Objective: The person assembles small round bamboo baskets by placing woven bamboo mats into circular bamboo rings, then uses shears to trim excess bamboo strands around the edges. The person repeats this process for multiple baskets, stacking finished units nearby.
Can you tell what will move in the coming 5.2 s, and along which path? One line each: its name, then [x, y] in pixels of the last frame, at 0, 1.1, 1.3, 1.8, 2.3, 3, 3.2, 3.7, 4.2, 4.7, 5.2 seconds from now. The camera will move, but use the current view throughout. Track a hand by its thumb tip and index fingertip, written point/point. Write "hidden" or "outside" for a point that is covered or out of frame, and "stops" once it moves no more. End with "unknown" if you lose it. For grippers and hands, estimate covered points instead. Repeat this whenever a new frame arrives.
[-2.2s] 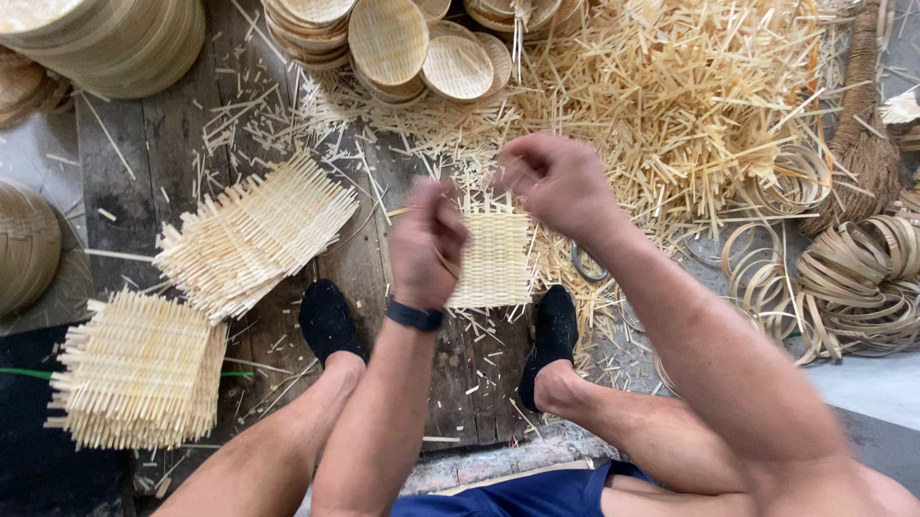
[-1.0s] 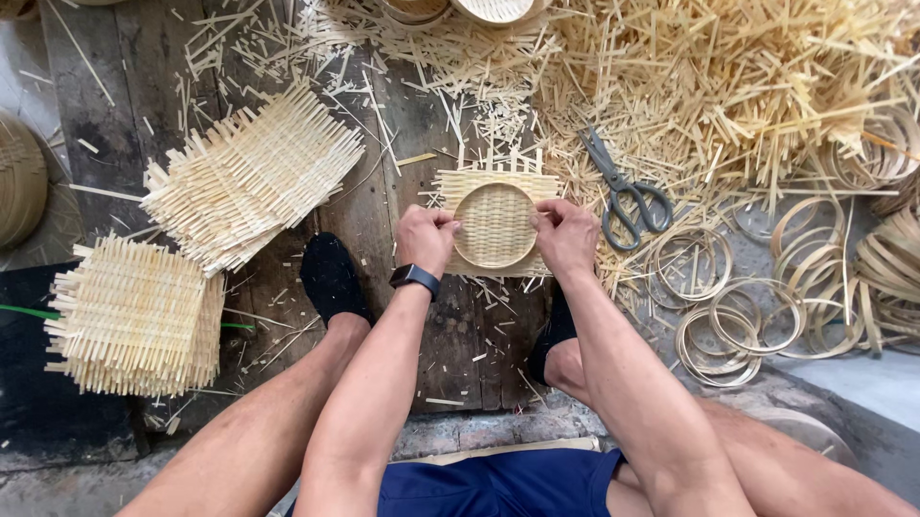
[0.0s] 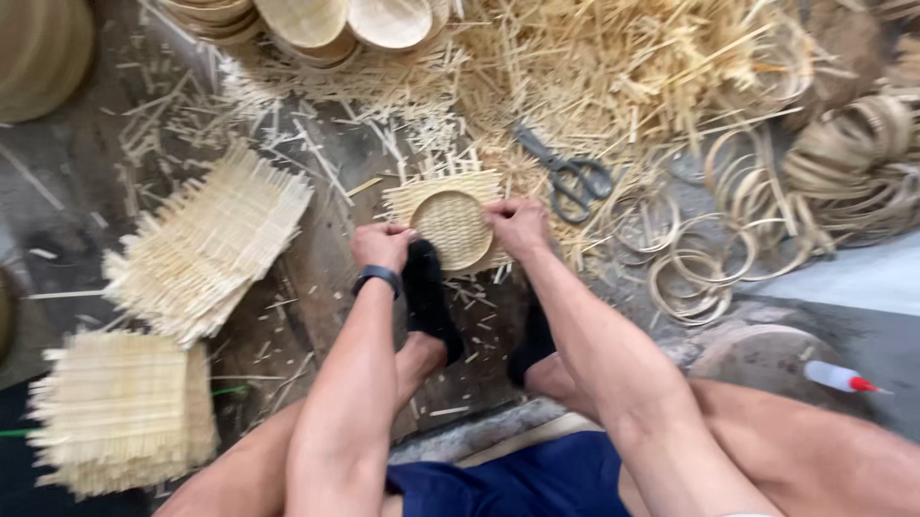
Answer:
woven bamboo mat: [448, 223] [466, 219] [466, 208] [457, 219] [451, 231] [456, 216] [448, 162] [441, 210] [466, 228] stops
thin bamboo ring: [451, 230] [462, 229] [461, 220] [454, 224] [450, 237] [454, 218] [445, 171] [442, 228] [460, 233] stops
round wooden mold with block base: hidden hidden hidden hidden hidden hidden hidden [445, 230] [463, 235] stops
large metal shears: [561, 169] [561, 169] [561, 169] [561, 169] [561, 169] [561, 169] [561, 169] [555, 186] [561, 217] [523, 235] [526, 225]
left hand: [412, 232]/[402, 230] [448, 181]/[448, 183] [445, 168]/[444, 173] [445, 181]/[436, 196] [413, 216]/[409, 220] [432, 208]/[420, 193] [451, 201]/[444, 184] [467, 253]/[426, 216] [439, 248]/[474, 221] [479, 239]/[444, 213] [483, 245]/[452, 209]
right hand: [487, 217]/[488, 208] [456, 262]/[460, 271] [463, 237]/[471, 254] [475, 189]/[481, 200] [419, 192]/[437, 193] [492, 125]/[494, 122] [624, 133]/[634, 132] [576, 220]/[587, 192] [556, 240]/[582, 237] [537, 256]/[553, 229] [544, 233]/[566, 220]

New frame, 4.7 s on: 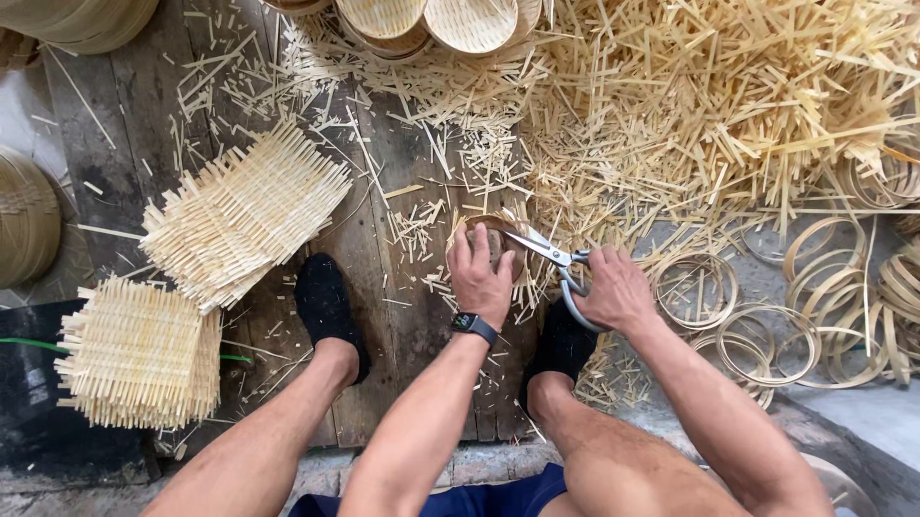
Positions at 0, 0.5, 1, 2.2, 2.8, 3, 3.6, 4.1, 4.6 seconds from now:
large metal shears: [561, 260] [569, 248] [577, 242] [569, 237] [571, 239] [566, 239] [561, 242] [563, 241] [634, 209]
left hand: [510, 257]/[479, 223] [512, 264]/[489, 221] [511, 271]/[481, 227] [510, 286]/[499, 233] [499, 279]/[500, 234] [490, 277]/[504, 238] [501, 286]/[512, 248] [491, 291]/[521, 264] [490, 221]/[482, 215]
right hand: [567, 288]/[595, 263] [584, 263]/[613, 256] [607, 246]/[617, 244] [599, 243]/[612, 240] [585, 254]/[609, 236] [575, 259]/[605, 241] [575, 269]/[605, 243] [583, 266]/[602, 241] [625, 239]/[659, 227]

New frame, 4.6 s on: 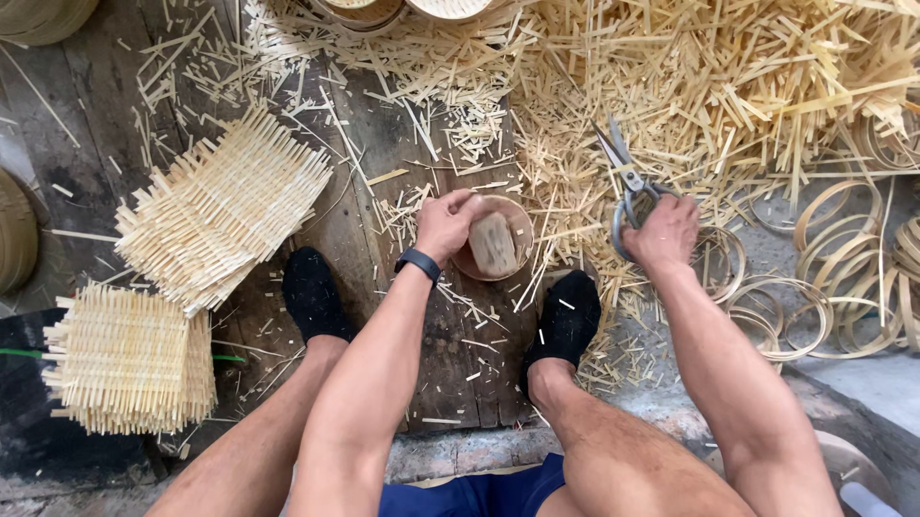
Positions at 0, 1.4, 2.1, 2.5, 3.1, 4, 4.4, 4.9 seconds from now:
woven bamboo mat: [492, 238] [491, 244] [489, 234] [500, 220] [501, 215] hidden hidden hidden
thin bamboo ring: [492, 238] [491, 244] [489, 231] [500, 219] [501, 212] hidden hidden hidden
woven bamboo mat: [240, 194] [240, 194] [240, 194] [240, 194] [240, 194] [240, 194] [228, 211] [293, 163]
left hand: [479, 201]/[472, 194] [473, 270]/[475, 257] [473, 237]/[475, 214] [482, 221]/[487, 206] [488, 213]/[491, 204] [471, 232]/[479, 250] [317, 219]/[295, 182] [322, 235]/[332, 221]
right hand: [622, 212]/[658, 199] [527, 251]/[528, 256] [507, 231]/[500, 215] [491, 266]/[517, 251] [494, 252]/[511, 237] [553, 248]/[518, 236] [517, 259]/[510, 260] [558, 239]/[529, 238]

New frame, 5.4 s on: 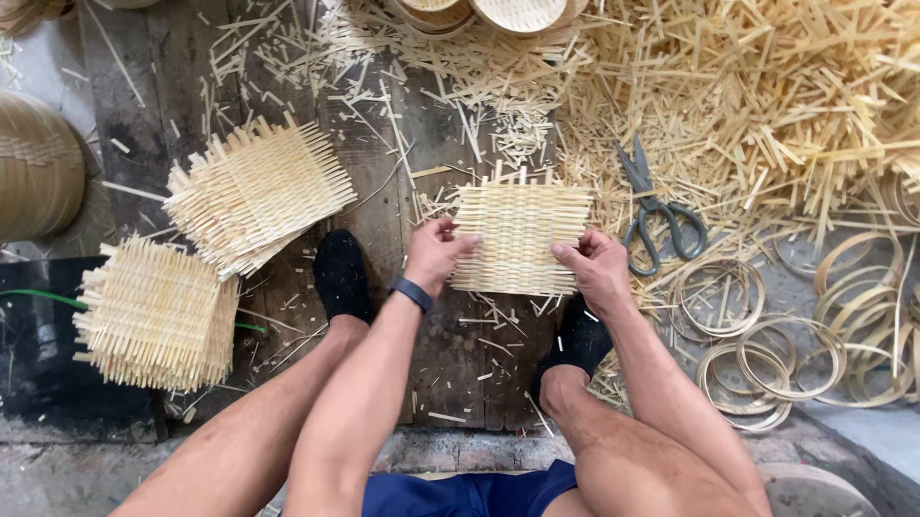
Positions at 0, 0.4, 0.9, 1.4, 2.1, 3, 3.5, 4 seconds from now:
thin bamboo ring: [717, 299] [717, 299] [730, 288] [757, 245] [815, 265] [605, 220] [575, 274] [529, 211]
left hand: [477, 241]/[455, 225] [470, 232]/[466, 224] [443, 214]/[423, 199] [608, 256]/[614, 231] [696, 197]/[688, 186] [538, 170]/[555, 193] [537, 188]/[519, 216] [483, 204]/[481, 203]
right hand: [554, 249]/[560, 241] [572, 243]/[582, 232] [696, 315]/[699, 311] [740, 275]/[744, 277] [872, 308]/[893, 304] [686, 221]/[646, 230] [627, 207]/[606, 230] [582, 218]/[587, 209]

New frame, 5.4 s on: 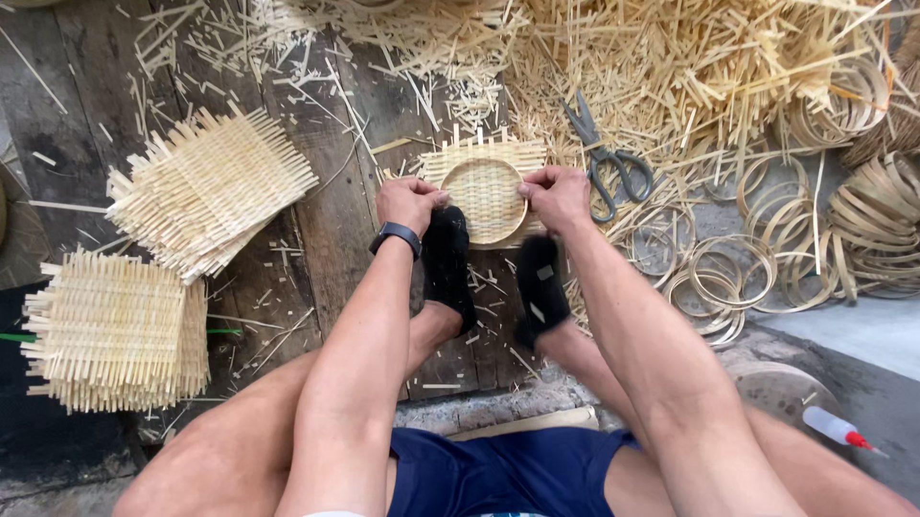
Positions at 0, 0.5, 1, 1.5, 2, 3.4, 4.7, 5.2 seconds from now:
round wooden mold with block base: hidden hidden hidden hidden [488, 129] [504, 183] [504, 195] [506, 193]
woven bamboo mat: [484, 191] [499, 188] [502, 188] [486, 185] [519, 130] [508, 173] [501, 184] [504, 181]
thin bamboo ring: [483, 200] [491, 200] [494, 196] [480, 190] [500, 133] [501, 183] [500, 194] [502, 192]
left hand: [443, 197]/[436, 194] [481, 160]/[487, 151] [491, 138]/[489, 140] [478, 136]/[472, 147] [490, 172]/[492, 158] [519, 208]/[487, 152] [504, 224]/[499, 171] [500, 224]/[507, 171]
right hand: [524, 191]/[527, 186] [491, 225]/[490, 250] [483, 230]/[476, 253] [510, 156]/[516, 163] [686, 103]/[695, 104] [576, 207]/[601, 201] [599, 188]/[607, 186] [576, 207]/[603, 179]

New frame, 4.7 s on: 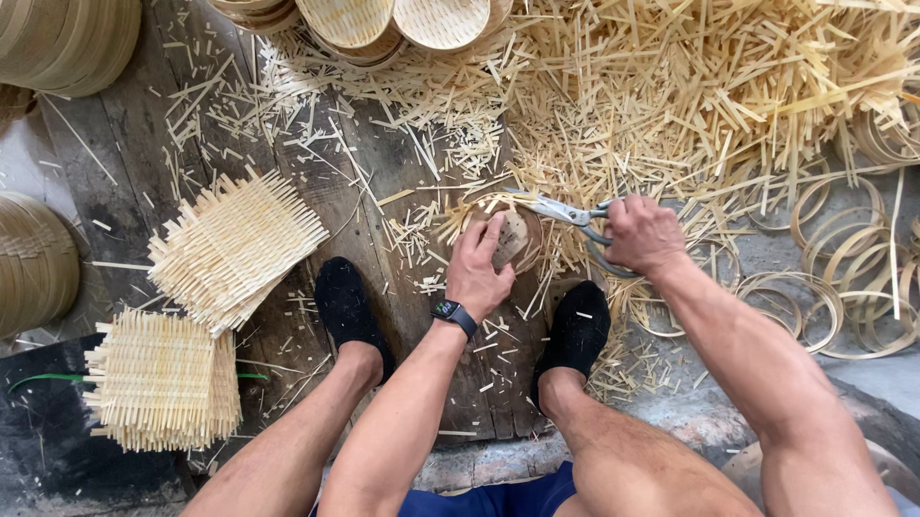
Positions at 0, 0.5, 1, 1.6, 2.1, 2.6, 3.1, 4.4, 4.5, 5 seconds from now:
round wooden mold with block base: [505, 237] [506, 236] [506, 247] [492, 242] [490, 242] [492, 246] [495, 246] [489, 252] [499, 254] [505, 255]
large metal shears: [578, 217] [577, 218] [559, 218] [564, 217] [571, 219] [571, 220] [579, 208] [669, 160] [639, 178] [609, 187]
woven bamboo mat: [496, 230] [498, 227] [501, 239] [490, 237] [490, 240] [490, 245] [494, 244] [489, 250] [499, 251] [505, 252]
thin bamboo ring: [500, 236] [501, 234] [502, 244] [490, 240] [490, 241] [490, 246] [494, 244] [489, 250] [499, 251] [505, 252]
left hand: [505, 265]/[497, 213] [501, 266]/[505, 214] [484, 270]/[526, 236] [509, 270]/[506, 214] [501, 262]/[476, 207] [481, 269]/[509, 223] [500, 283]/[519, 243] [471, 219]/[460, 207] [485, 221]/[482, 212] [494, 215]/[490, 207]
right hand: [616, 221]/[626, 219] [588, 243]/[619, 214] [582, 232]/[609, 213] [592, 223]/[610, 216] [598, 221]/[614, 216] [607, 225]/[621, 215] [611, 215]/[629, 216] [654, 184]/[697, 183] [635, 214]/[680, 194] [536, 236]/[541, 234]

